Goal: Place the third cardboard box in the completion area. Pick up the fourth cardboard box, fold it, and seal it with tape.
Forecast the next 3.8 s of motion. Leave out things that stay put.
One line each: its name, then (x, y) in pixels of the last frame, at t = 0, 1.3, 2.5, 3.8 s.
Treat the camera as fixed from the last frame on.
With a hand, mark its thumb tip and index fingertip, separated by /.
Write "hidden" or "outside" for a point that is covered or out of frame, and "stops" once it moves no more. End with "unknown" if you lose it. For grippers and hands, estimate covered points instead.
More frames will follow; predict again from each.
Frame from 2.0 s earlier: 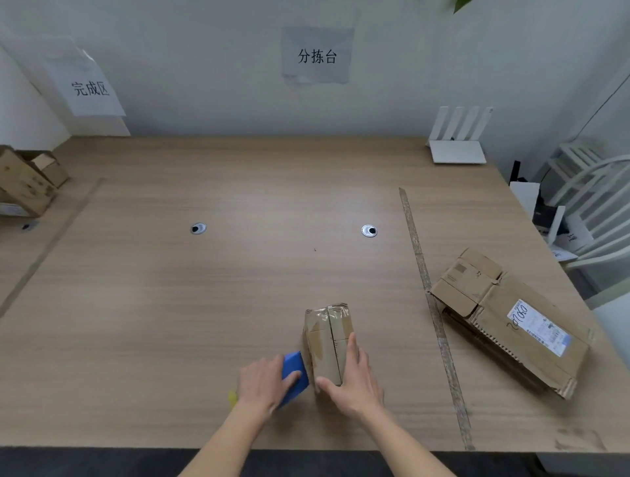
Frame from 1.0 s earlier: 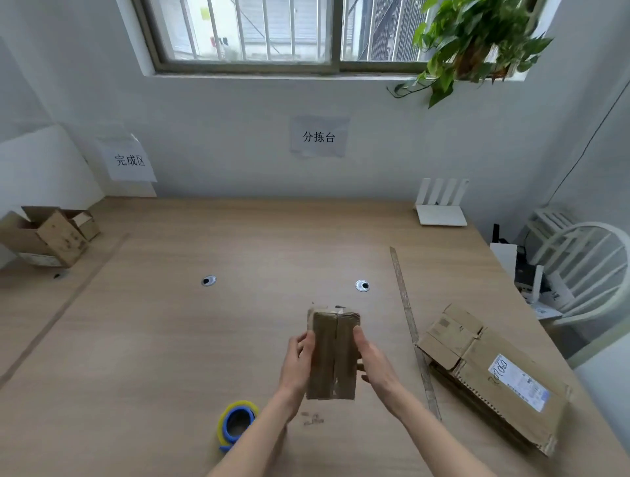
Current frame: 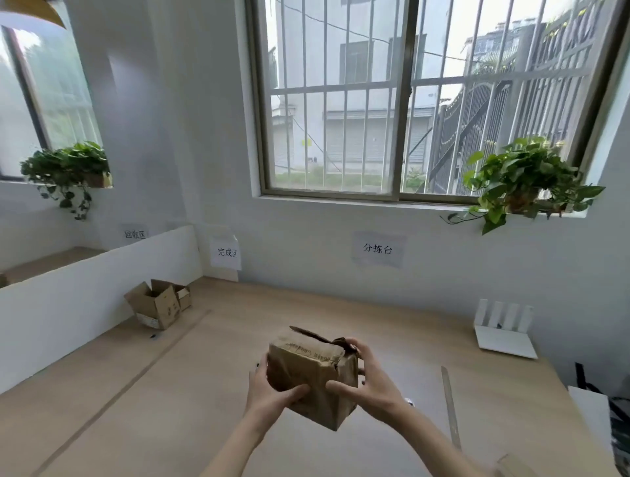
small taped cardboard box: (313, 379) (21, 323) (97, 296) (39, 296)
left hand: (313, 393)/(286, 354) (13, 344)/(4, 325) (103, 317)/(113, 308) (140, 310)/(164, 286)
right hand: (327, 389)/(341, 343) (58, 344)/(80, 314) (120, 329)/(130, 312) (143, 326)/(172, 305)

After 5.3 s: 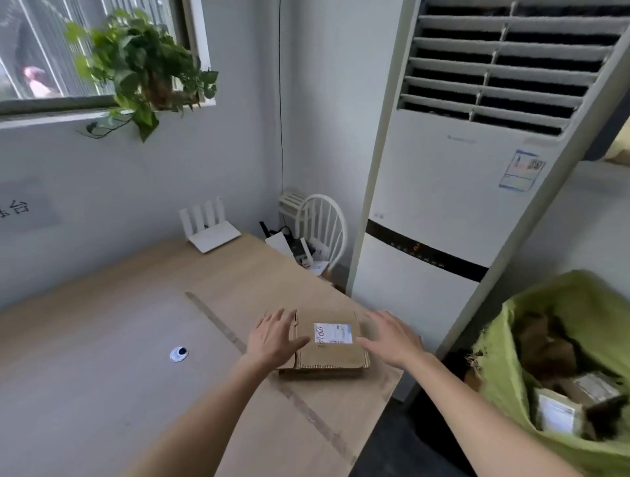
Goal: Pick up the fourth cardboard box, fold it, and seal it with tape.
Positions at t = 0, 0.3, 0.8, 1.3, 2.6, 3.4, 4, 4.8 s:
long cardboard box with white shipping label: (323, 339) (323, 339) (318, 339) (319, 338) (267, 436) (261, 445) (259, 449) (261, 451)
left hand: (309, 335)/(294, 306) (305, 322)/(288, 307) (305, 328)/(276, 318) (307, 339)/(269, 318) (266, 474)/(253, 471) (241, 472)/(213, 463) outside outside
right hand: (356, 339)/(364, 310) (341, 327)/(347, 307) (334, 329)/(346, 306) (326, 321)/(341, 293) (298, 420)/(286, 400) (284, 421)/(275, 390) stops

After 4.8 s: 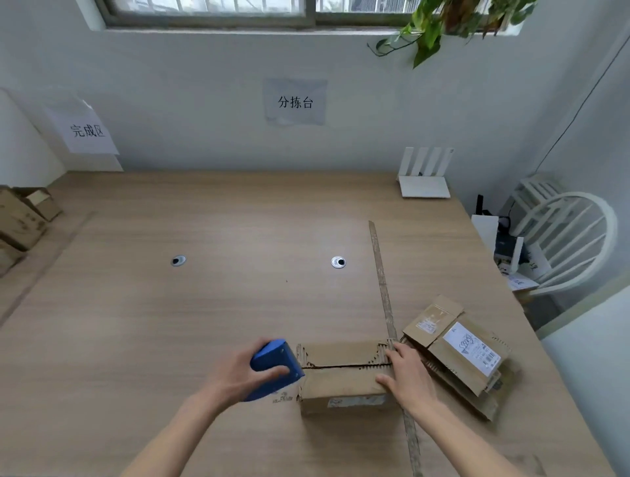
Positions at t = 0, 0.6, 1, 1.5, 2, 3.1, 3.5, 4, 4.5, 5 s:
blue tape dispenser with yellow roll: (270, 370) (349, 364) (352, 362) (359, 363) (361, 361) (357, 360) (357, 361) (309, 372) (254, 405) (239, 408)
long cardboard box with white shipping label: (346, 376) (365, 378) (371, 376) (371, 376) (371, 376) (364, 373) (363, 374) (352, 380) (332, 389) (327, 385)
left hand: (287, 370)/(281, 345) (373, 356)/(357, 347) (376, 356)/(360, 345) (385, 358)/(358, 352) (386, 358)/(355, 350) (384, 357)/(353, 347) (383, 359)/(349, 349) (330, 365)/(299, 361) (278, 395)/(263, 388) (265, 394)/(256, 387)
right hand: (375, 374)/(386, 344) (373, 354)/(360, 349) (370, 359)/(366, 361) (415, 379)/(413, 379) (402, 366)/(406, 378) (388, 354)/(397, 356) (378, 355)/(392, 351) (378, 359)/(388, 353) (376, 371)/(369, 346) (285, 381)/(294, 356)

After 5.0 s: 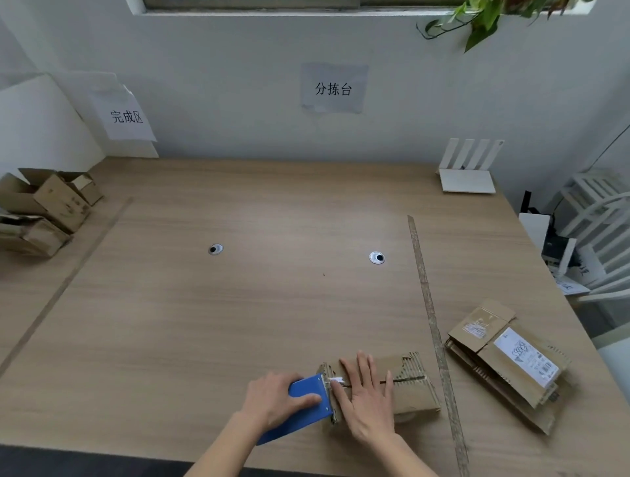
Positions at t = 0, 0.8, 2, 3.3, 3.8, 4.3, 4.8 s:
blue tape dispenser with yellow roll: (294, 408) (252, 421) (253, 387) (272, 378) (286, 395) (302, 405) (296, 407)
long cardboard box with white shipping label: (380, 389) (359, 401) (352, 362) (359, 366) (359, 366) (359, 366) (353, 356)
left hand: (319, 395)/(305, 386) (276, 412)/(252, 411) (275, 400)/(269, 372) (297, 370)/(300, 352) (311, 386)/(307, 370) (322, 400)/(312, 382) (316, 399)/(308, 379)
right hand: (336, 382)/(342, 356) (314, 399)/(331, 366) (355, 418)/(346, 374) (391, 368)/(387, 372) (403, 402)/(403, 412) (400, 416)/(430, 410) (328, 394)/(386, 371)

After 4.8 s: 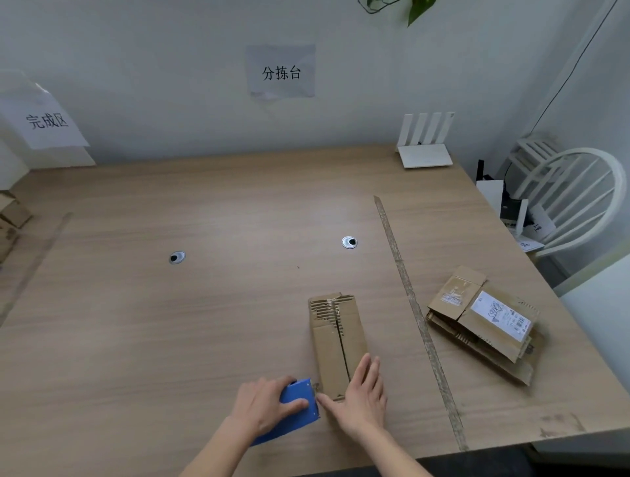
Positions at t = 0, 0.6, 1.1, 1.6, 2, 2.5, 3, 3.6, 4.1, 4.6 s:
blue tape dispenser with yellow roll: (286, 411) (260, 396) (231, 393) (229, 394) (229, 394) (242, 398) (251, 377) (292, 391) (273, 408) (288, 410)
long cardboard box with white shipping label: (340, 346) (329, 350) (341, 371) (338, 360) stops
left hand: (307, 398)/(296, 378) (283, 392)/(274, 365) (268, 395)/(258, 361) (328, 394)/(324, 351) (294, 389)/(281, 353) (259, 405)/(255, 377) (267, 393)/(265, 360) (303, 394)/(300, 365) (297, 399)/(290, 376) (309, 400)/(298, 379)
right hand: (318, 390)/(374, 354) (326, 407)/(367, 346) (396, 371)/(384, 332) (346, 374)/(351, 338) (337, 372)/(344, 339) (336, 365)/(341, 332) (282, 368)/(270, 363) (320, 374)/(313, 371) (373, 399)/(371, 379) (372, 396)/(375, 383)

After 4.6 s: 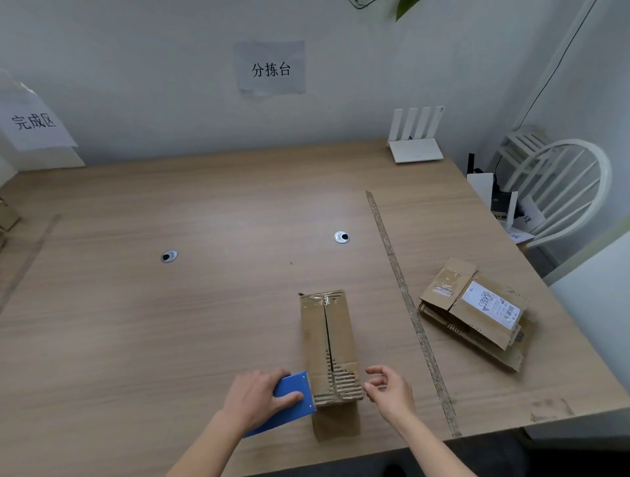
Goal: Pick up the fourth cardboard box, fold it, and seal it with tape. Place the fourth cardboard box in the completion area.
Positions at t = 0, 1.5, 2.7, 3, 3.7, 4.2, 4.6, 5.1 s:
blue tape dispenser with yellow roll: (282, 402) (261, 402) (257, 403) hidden hidden hidden hidden hidden
long cardboard box with white shipping label: (332, 356) (324, 351) (310, 239) (304, 174) (311, 153) (302, 154) (277, 118) (215, 123)
left hand: (302, 392)/(292, 372) (282, 390)/(269, 374) (266, 247)/(288, 250) (261, 190)/(270, 204) (252, 154)/(250, 157) (277, 173)/(239, 150) (267, 170)/(235, 144) (231, 177)/(190, 156)
right hand: (365, 387)/(368, 374) (313, 389)/(360, 345) (326, 217)/(335, 239) (325, 167)/(336, 180) (351, 209)/(344, 134) (338, 179)/(375, 86) (295, 163)/(372, 42) (231, 158)/(279, 45)

